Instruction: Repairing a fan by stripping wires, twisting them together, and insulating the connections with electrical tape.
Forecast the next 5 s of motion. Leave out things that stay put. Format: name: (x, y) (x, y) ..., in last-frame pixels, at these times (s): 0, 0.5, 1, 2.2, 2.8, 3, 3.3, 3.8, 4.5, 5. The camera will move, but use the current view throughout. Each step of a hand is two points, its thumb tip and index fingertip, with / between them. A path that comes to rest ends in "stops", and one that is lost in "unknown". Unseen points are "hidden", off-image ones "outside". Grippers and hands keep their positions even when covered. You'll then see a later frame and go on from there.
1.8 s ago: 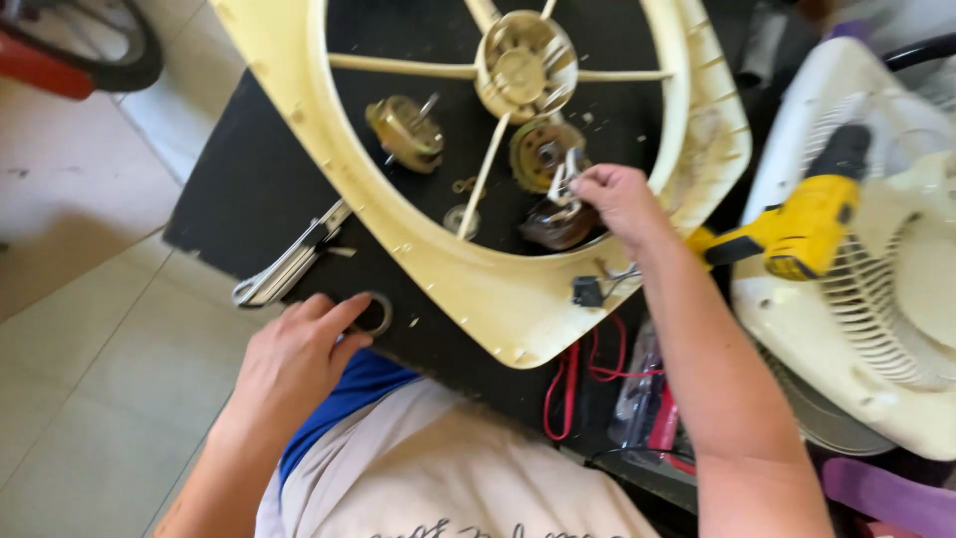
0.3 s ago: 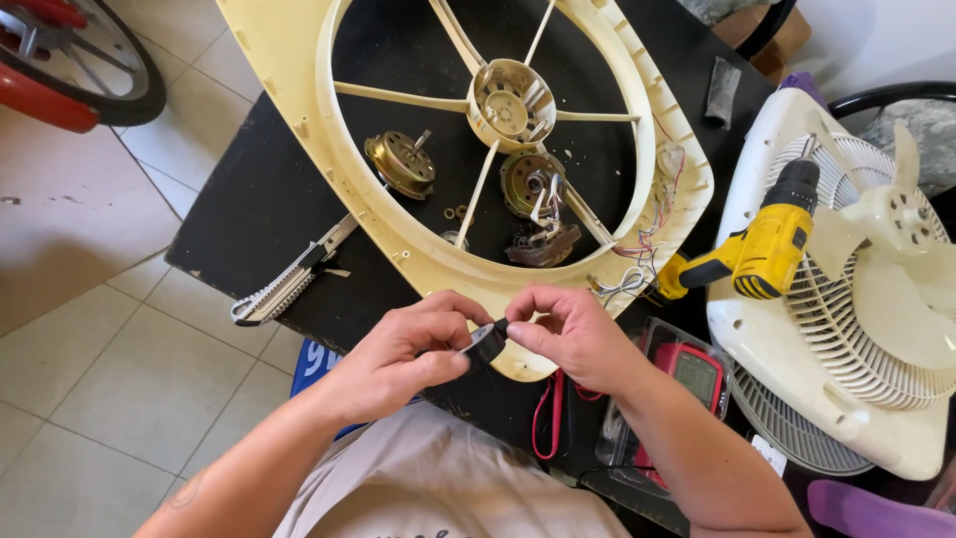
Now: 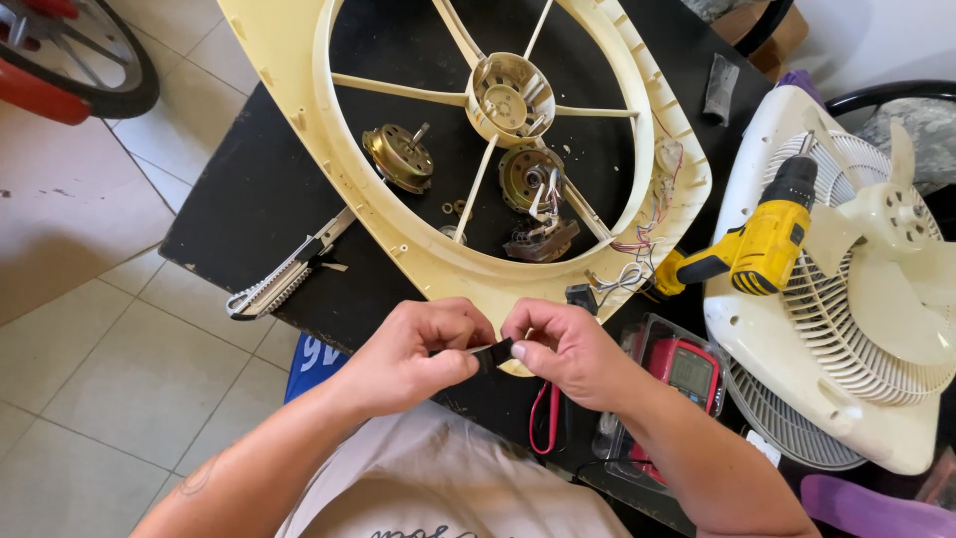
roll of black electrical tape: (490, 356) (524, 338) hidden hidden hidden hidden hidden hidden hidden hidden
left hand: (474, 360)/(443, 373) (512, 332)/(517, 332) (523, 211)/(522, 223) (549, 192)/(538, 210) (557, 205)/(556, 204) (555, 205)/(552, 204) (561, 208)/(553, 207) (564, 210)/(553, 206) (556, 206)/(553, 207) (553, 207)/(549, 206)
right hand: (516, 343)/(513, 347) (540, 335)/(541, 337) (577, 212)/(576, 207) (554, 204)/(553, 206) stops

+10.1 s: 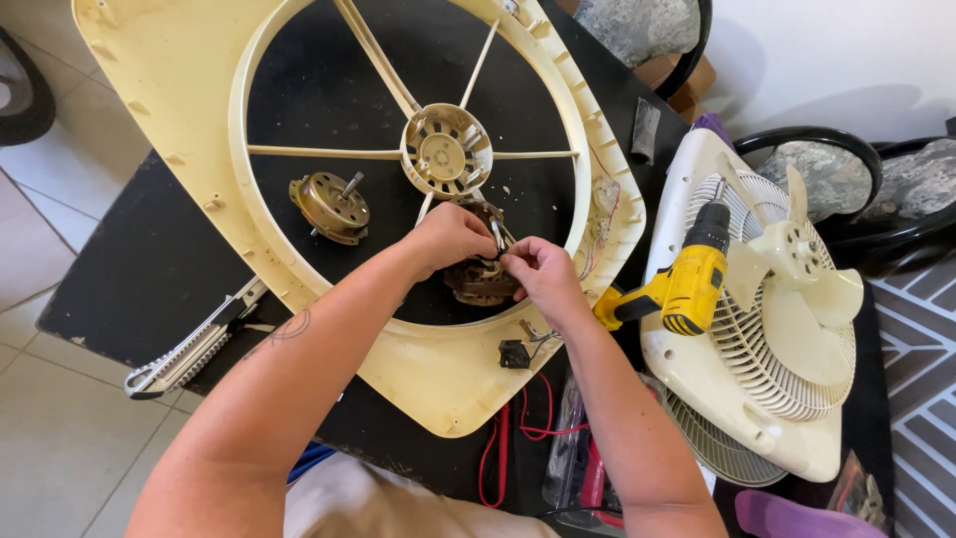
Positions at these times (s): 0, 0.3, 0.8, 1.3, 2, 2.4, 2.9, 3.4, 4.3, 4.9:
right hand: (501, 258)/(504, 258) (510, 255)/(508, 261) (508, 254)/(507, 260) (504, 252)/(504, 259) (512, 252)/(508, 258) (504, 240)/(494, 231) (502, 244)/(496, 241) (498, 244)/(494, 243) (503, 251)/(504, 254) (501, 252)/(498, 248)

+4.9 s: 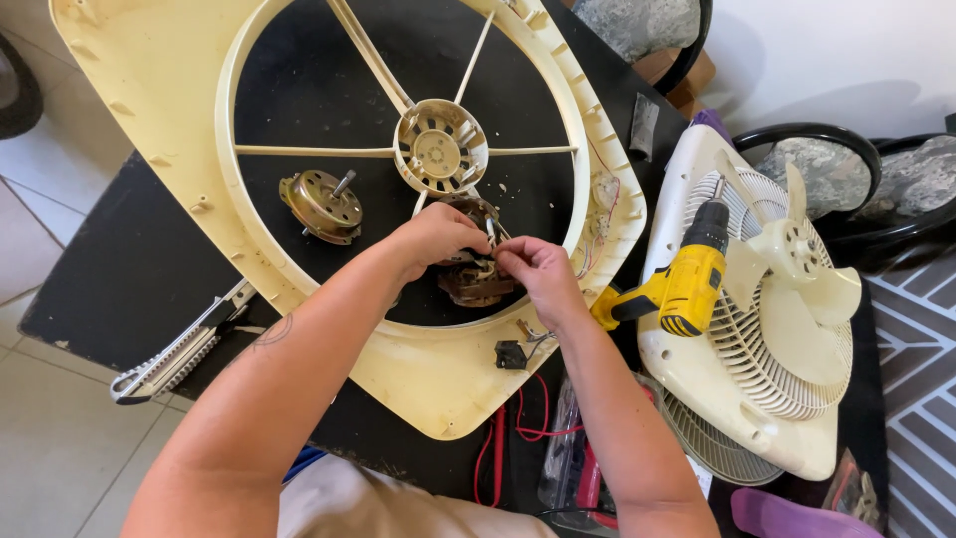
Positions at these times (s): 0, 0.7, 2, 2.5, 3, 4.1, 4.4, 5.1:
roll of black electrical tape: hidden hidden hidden hidden (512, 228) (477, 234) (485, 229) (509, 233)
silver and black utility knife: (184, 345) (184, 345) (184, 345) (184, 345) (184, 345) (186, 345) (312, 381) (457, 294)
left hand: (495, 248)/(491, 247) (498, 248)/(490, 250) (507, 260)/(472, 243) (513, 247)/(476, 237) (505, 231)/(458, 218) (181, 384)/(154, 364) (306, 411)/(286, 372) (434, 322)/(424, 298)
right hand: (496, 254)/(493, 250) (485, 251)/(487, 234) (479, 252)/(497, 243) (484, 234)/(504, 237) (482, 261)/(471, 225) (480, 228)/(483, 232) (494, 226)/(487, 222) (518, 229)/(510, 235)

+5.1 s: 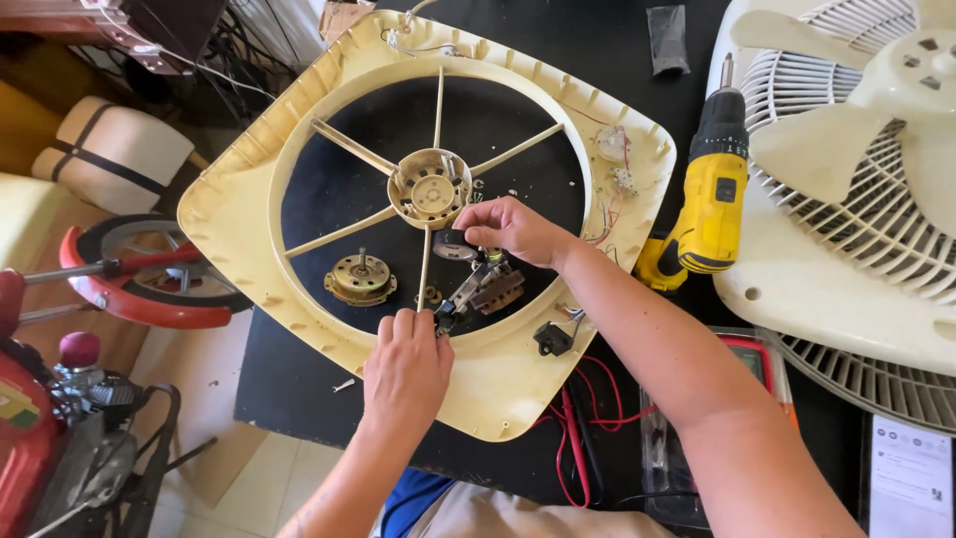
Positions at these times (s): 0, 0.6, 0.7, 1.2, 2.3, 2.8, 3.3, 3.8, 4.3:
roll of black electrical tape: (456, 245) (457, 245) (458, 246) (460, 243) (461, 242) (450, 220) (357, 429) (380, 393) (398, 403)
silver and black utility knife: (445, 312) (443, 301) (441, 296) (439, 288) (433, 278) (375, 300) (263, 429) (300, 388) (279, 393)
left hand: (441, 342)/(426, 325) (439, 326)/(427, 303) (434, 323)/(423, 298) (431, 317)/(425, 290) (421, 307)/(420, 279) (346, 332)/(352, 301) (274, 447)/(259, 439) (304, 404)/(292, 385) (305, 379)/(301, 374)
right hand: (460, 239)/(460, 246) (462, 240)/(464, 244) (462, 241)/(464, 245) (464, 237)/(464, 241) (463, 231)/(462, 234) (462, 219)/(456, 218) (369, 445)/(369, 434) (375, 411)/(381, 414) (384, 377)/(386, 380)

